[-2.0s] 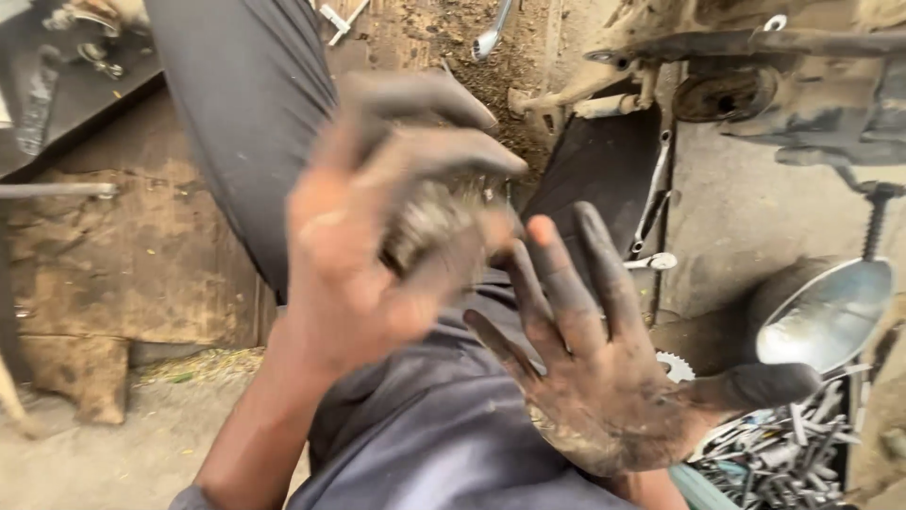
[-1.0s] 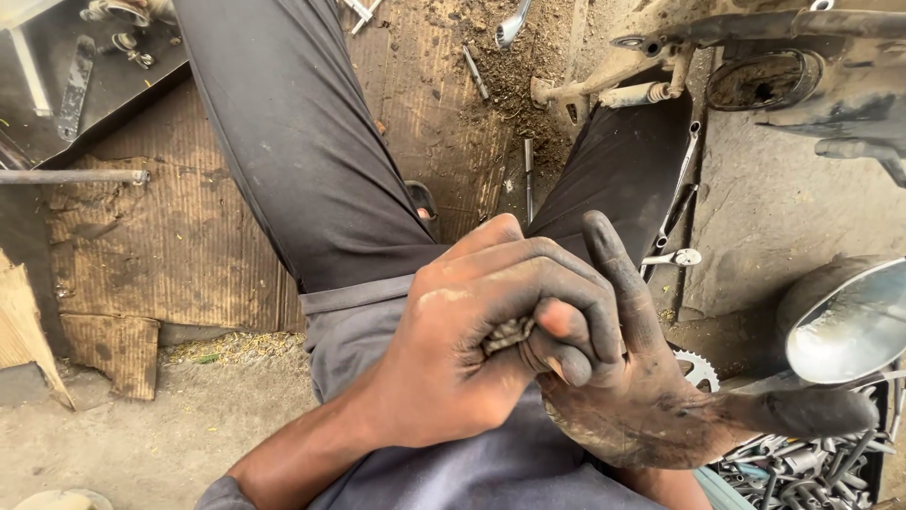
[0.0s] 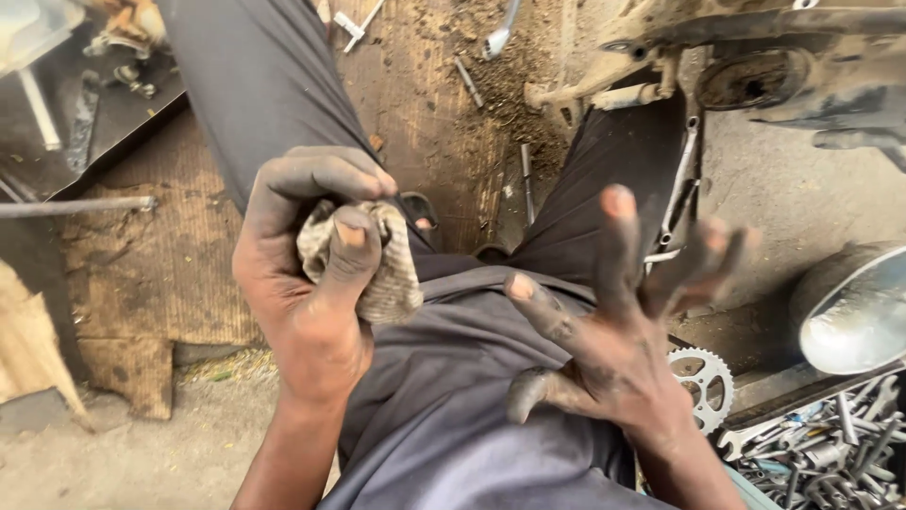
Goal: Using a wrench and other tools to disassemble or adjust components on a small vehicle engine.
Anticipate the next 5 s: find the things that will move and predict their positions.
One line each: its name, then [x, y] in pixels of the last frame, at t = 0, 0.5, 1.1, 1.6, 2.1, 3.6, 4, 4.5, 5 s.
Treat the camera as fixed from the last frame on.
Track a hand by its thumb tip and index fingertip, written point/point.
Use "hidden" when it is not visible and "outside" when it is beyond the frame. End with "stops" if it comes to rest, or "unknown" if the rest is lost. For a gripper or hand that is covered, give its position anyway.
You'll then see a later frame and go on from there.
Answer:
dirty checked rag: [362, 261] [394, 253] [410, 256] [411, 257] [401, 259] [356, 393] [535, 361] [520, 365] [469, 287]
left hand: [366, 222]/[363, 203] [406, 213]/[409, 203] [428, 218]/[428, 207] [428, 216]/[429, 210] [417, 220]/[419, 212] [382, 450]/[361, 313] [540, 350]/[498, 350] [524, 330]/[495, 340] [472, 265]/[472, 273]
right hand: [505, 356]/[511, 268] [724, 497]/[679, 395] [813, 319]/[836, 292] [805, 291]/[814, 270] [598, 262]/[568, 260] [459, 440]/[493, 287] [489, 413]/[511, 349] [481, 417]/[508, 358] [473, 395]/[511, 315]

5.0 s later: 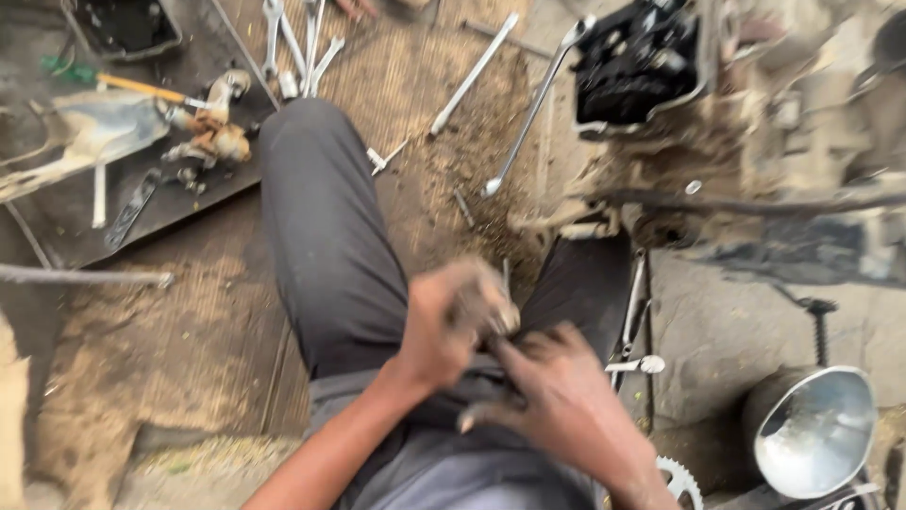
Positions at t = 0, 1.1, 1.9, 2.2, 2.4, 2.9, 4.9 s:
dirty checked rag: [484, 312] [527, 299] [449, 266] [420, 254] [440, 254] [486, 253] hidden
left hand: [489, 293]/[485, 304] [542, 327]/[543, 302] [418, 178]/[417, 189] [445, 222]/[438, 199] [531, 327]/[525, 313] [500, 256]/[508, 236] [297, 239]/[272, 219]
right hand: [472, 424]/[504, 357] [631, 327]/[524, 268] [650, 330]/[506, 248] [686, 332]/[537, 246] [711, 354]/[545, 251] [707, 381]/[560, 255] [846, 239]/outside

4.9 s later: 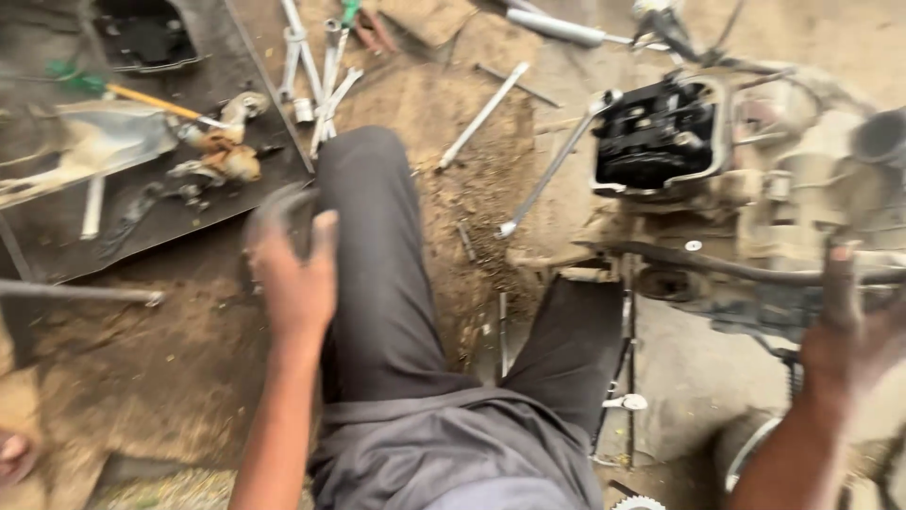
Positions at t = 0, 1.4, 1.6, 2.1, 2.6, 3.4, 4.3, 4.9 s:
long silver ring wrench: [553, 163] [551, 130] [535, 131] [539, 104] [539, 104] hidden hidden hidden
left hand: [337, 224]/[315, 202] [557, 155]/[571, 112] [536, 178]/[541, 122] [509, 260]/[510, 192] [513, 333]/[510, 308] outside outside outside
right hand: [838, 272]/[894, 248] [807, 266]/[893, 250] [804, 263]/[886, 246] [843, 231]/outside unknown

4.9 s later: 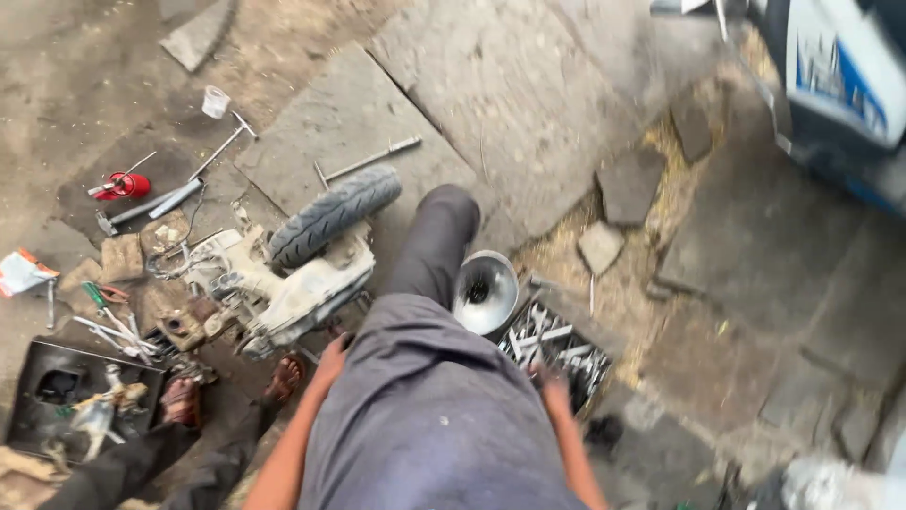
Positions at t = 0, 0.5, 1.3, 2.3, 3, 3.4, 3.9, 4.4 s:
left hand: [357, 339]/[354, 336] [358, 113]/[350, 118] [318, 94]/[324, 106] [281, 138]/[288, 141] [282, 142]/[285, 141] [271, 159]/[275, 158] [281, 181]/[288, 178] [284, 191]/[292, 189]
right hand: [537, 365]/[536, 359] [572, 180]/[572, 157] outside [123, 23]/[138, 34] [112, 153]/[126, 157] [111, 195]/[126, 198] [140, 188]/[148, 193] [147, 191]/[153, 201]

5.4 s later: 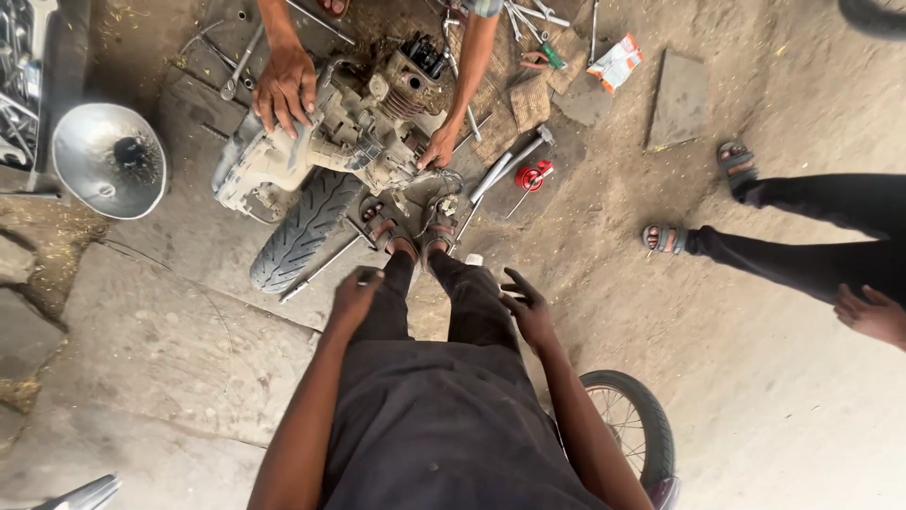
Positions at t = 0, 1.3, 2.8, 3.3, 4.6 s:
left hand: [377, 273]/[375, 272] [366, 242]/[363, 241] [431, 411]/[414, 371] [445, 412]/[429, 381] [432, 418]/[414, 380]
right hand: [501, 297]/[506, 269] [526, 284]/[543, 245] [412, 338]/[400, 347] [417, 336]/[413, 357] [395, 338]/[403, 371]

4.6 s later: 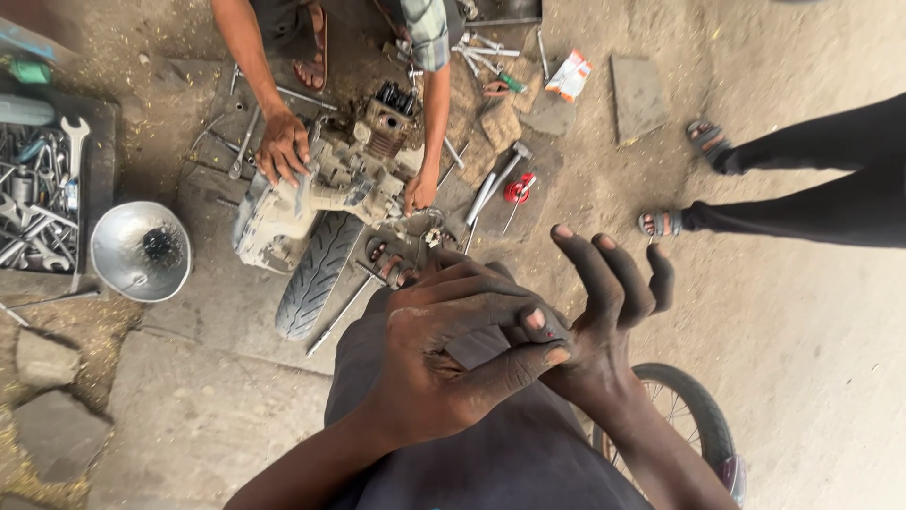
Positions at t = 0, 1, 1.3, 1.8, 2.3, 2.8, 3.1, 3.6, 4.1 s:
left hand: [555, 359]/[539, 320] [378, 287]/[485, 232] [379, 240]/[499, 233] [368, 178]/[459, 197] [440, 203]/[518, 224] [447, 242]/[511, 257] [454, 230]/[517, 247] [520, 315]/[566, 307] outside/[761, 456]
right hand: [485, 306]/[532, 307] [511, 412]/[499, 347] [703, 469]/[609, 442] [593, 396]/[580, 381] [608, 359]/[601, 360] [696, 402]/[658, 348] [721, 424]/[658, 410] [760, 428]/[667, 435] [712, 405]/[662, 413]

